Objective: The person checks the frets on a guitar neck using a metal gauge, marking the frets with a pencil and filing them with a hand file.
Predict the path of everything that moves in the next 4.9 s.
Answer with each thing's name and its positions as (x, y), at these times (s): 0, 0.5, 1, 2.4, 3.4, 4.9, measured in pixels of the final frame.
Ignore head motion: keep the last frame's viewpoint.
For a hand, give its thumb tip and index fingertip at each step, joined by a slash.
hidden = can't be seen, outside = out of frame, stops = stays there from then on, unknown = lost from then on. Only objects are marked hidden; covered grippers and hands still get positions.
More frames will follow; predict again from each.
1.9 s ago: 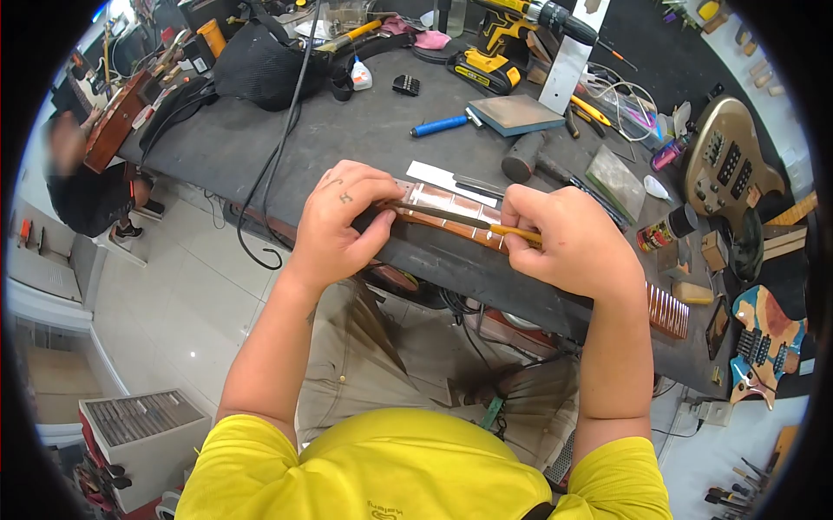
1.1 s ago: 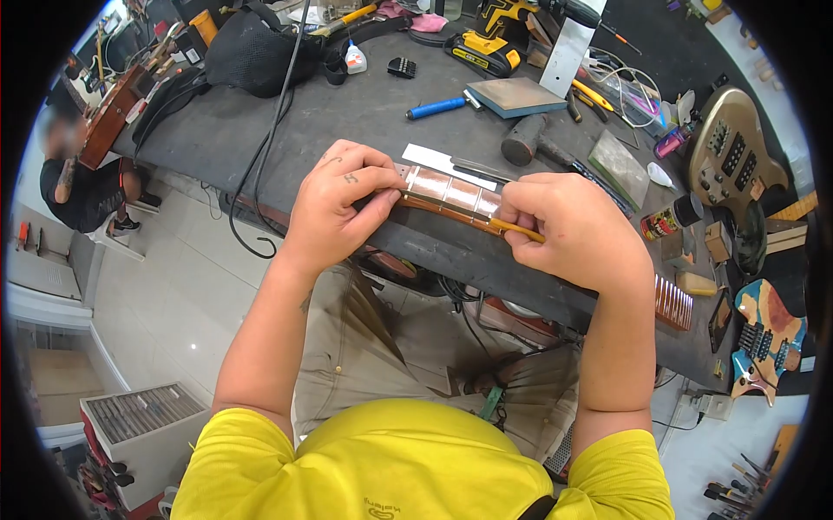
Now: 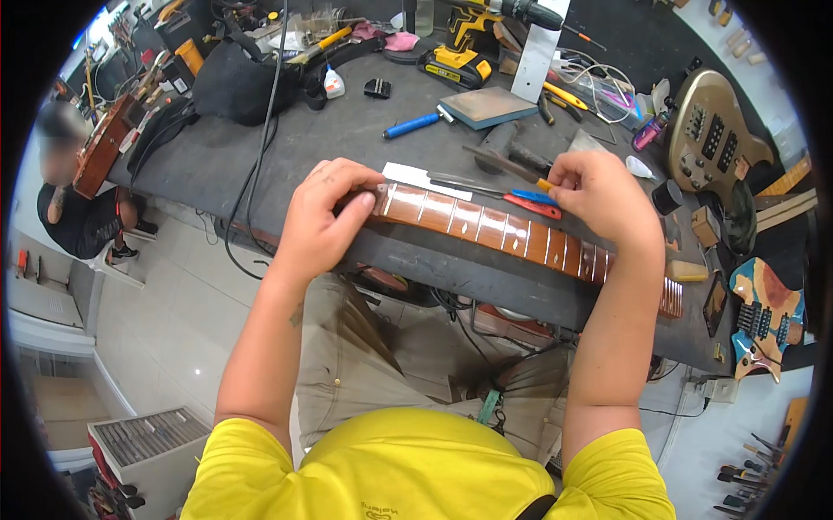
yellow-handled file: (517, 169) (508, 183) hidden hidden hidden hidden
metal ruler gauge: (428, 181) (428, 182) (422, 189) (438, 218) (439, 220) (441, 212)
left hand: (366, 195)/(376, 174) (386, 173)/(386, 158) (359, 185)/(364, 177) (379, 207)/(395, 197) (370, 205)/(393, 196) (379, 199)/(396, 190)
right hand: (559, 191)/(560, 183) (526, 168)/(534, 162) (467, 201)/(472, 170) (485, 233)/(492, 220) stops

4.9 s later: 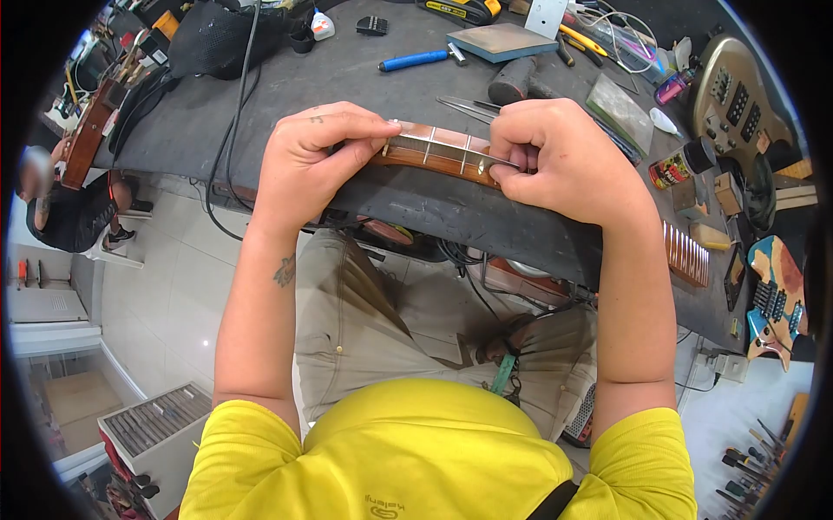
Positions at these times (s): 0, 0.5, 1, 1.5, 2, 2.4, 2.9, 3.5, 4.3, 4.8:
metal ruler gauge: (453, 149) (454, 144) (456, 145) (456, 145) (458, 138) (456, 140) (458, 139) (457, 130) stops
left hand: (376, 138)/(396, 124) (381, 132)/(395, 120) (380, 127)/(397, 118) (378, 127)/(396, 118) (385, 119)/(397, 111) (384, 126)/(397, 112) (385, 121)/(399, 110) stops
right hand: (504, 172)/(511, 155) (505, 162)/(519, 149) (503, 163)/(517, 150) (505, 163)/(516, 149) (509, 153)/(519, 143) (508, 157)/(518, 144) (508, 152)/(516, 140) (508, 144)/(514, 133) stops

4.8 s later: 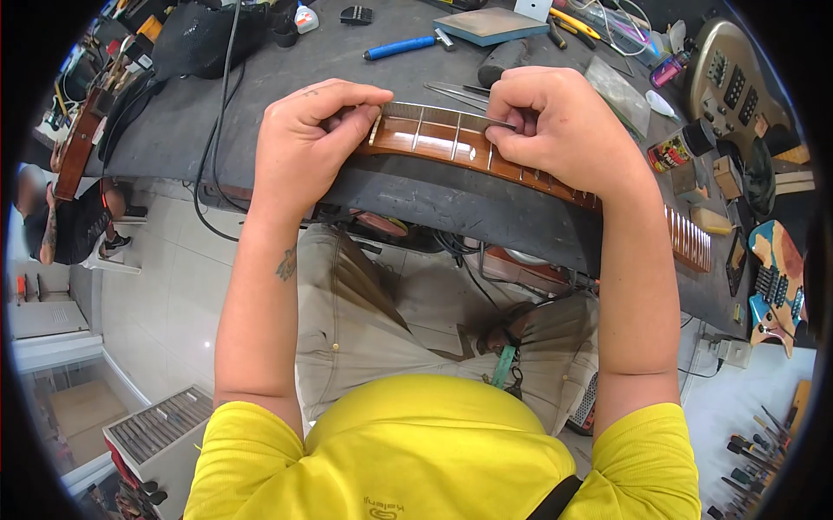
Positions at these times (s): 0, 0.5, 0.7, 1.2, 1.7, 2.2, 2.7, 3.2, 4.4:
metal ruler gauge: (448, 116) (382, 64) (381, 73) stops
blue-handled file: hidden (518, 110) (518, 110) (518, 110) (520, 110) (526, 93) (461, 116) (469, 125) (462, 124)
left hand: (368, 105)/(383, 93) (329, 59)/(334, 51) (327, 56)/(327, 47) (322, 56)/(316, 47) (326, 60)/(322, 52) (370, 148)/(356, 95) (382, 157)/(362, 107) (386, 159)/(367, 101) (383, 157)/(357, 104)
right hand: (499, 126)/(507, 115) (582, 90)/(577, 85) (575, 110)/(567, 100) (577, 118)/(565, 104) (568, 123)/(555, 111) (574, 101)/(576, 96) (504, 130)/(519, 114) (509, 140)/(524, 124) (501, 139)/(525, 124)

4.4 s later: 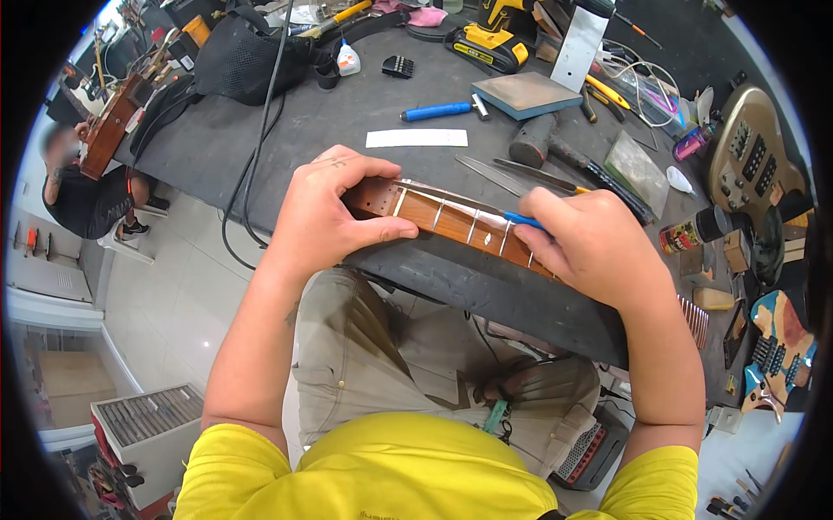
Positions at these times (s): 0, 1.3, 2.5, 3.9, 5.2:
right hand: (521, 228)/(545, 216) (514, 228)/(543, 221) (506, 224)/(532, 214) (502, 226)/(530, 219) (514, 231)/(545, 227)

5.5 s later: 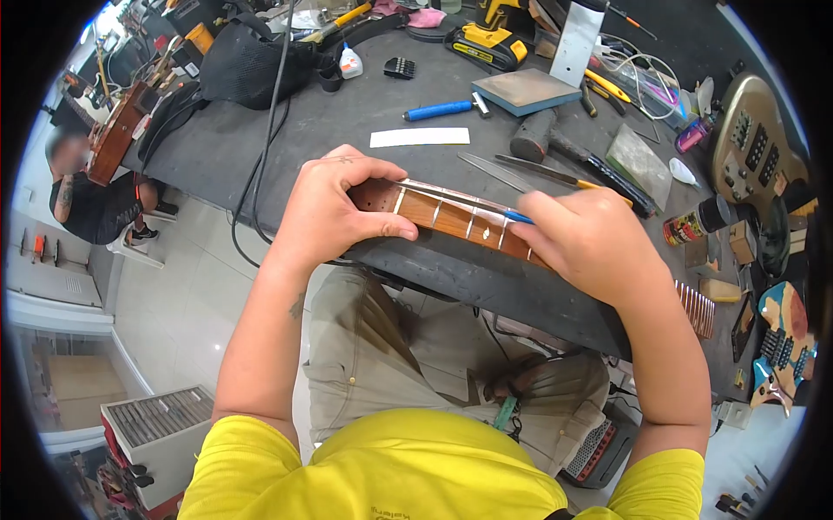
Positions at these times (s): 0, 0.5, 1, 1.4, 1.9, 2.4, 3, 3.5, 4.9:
metal ruler gauge: (420, 136) (420, 136) (424, 135) (456, 164) (461, 188) (463, 193) (462, 196) (464, 194) (470, 182)
blue-handled file: (487, 208) (482, 200) (546, 179) (541, 177) hidden hidden hidden hidden hidden
left hand: (414, 234)/(398, 175) (412, 231)/(396, 174) (389, 135)/(383, 121) (392, 149)/(385, 139) (387, 175)/(400, 170) (392, 176)/(403, 171) (395, 179)/(407, 173) stops
right hand: (513, 224)/(543, 220) (520, 215)/(550, 211) (580, 192)/(591, 177) (506, 156)/(514, 113) (480, 193)/(476, 182) (483, 197)/(488, 189) (483, 201)/(492, 195) (483, 201)/(490, 194) (488, 192)/(493, 191)

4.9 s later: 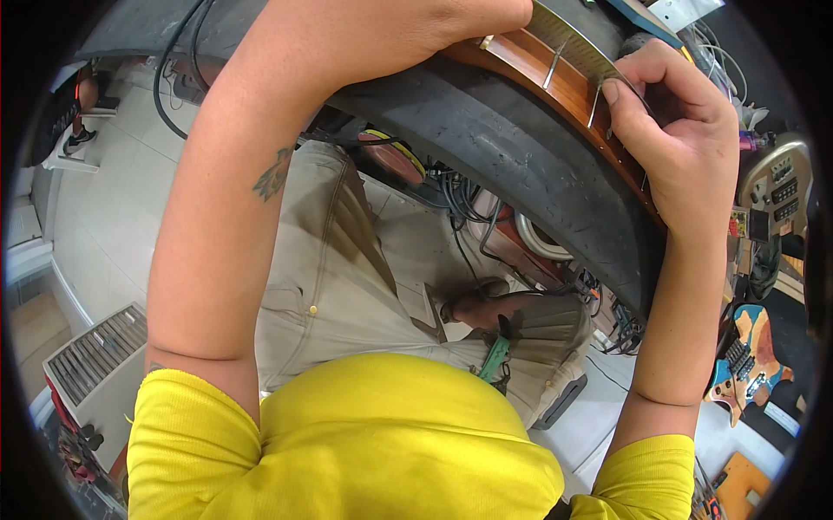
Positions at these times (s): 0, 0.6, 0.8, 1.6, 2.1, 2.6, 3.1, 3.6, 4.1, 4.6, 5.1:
metal ruler gauge: (592, 62) (599, 52) (620, 42) (597, 57) (610, 48) (604, 50) (601, 57) (606, 57) (603, 59) (603, 61) (597, 54)
left hand: outside outside outside outside outside outside (515, 2)/outside (519, 5)/outside (510, 2)/outside (512, 3)/outside outside
right hand: (611, 86)/(619, 88) (630, 78)/(636, 79) (648, 75)/(657, 76) (619, 77)/(621, 79) (638, 57)/(626, 57) (615, 63)/(617, 59) (613, 77)/(617, 72) (622, 79)/(626, 71) (616, 80)/(618, 70) (614, 80)/(615, 67) (616, 66)/(614, 56)

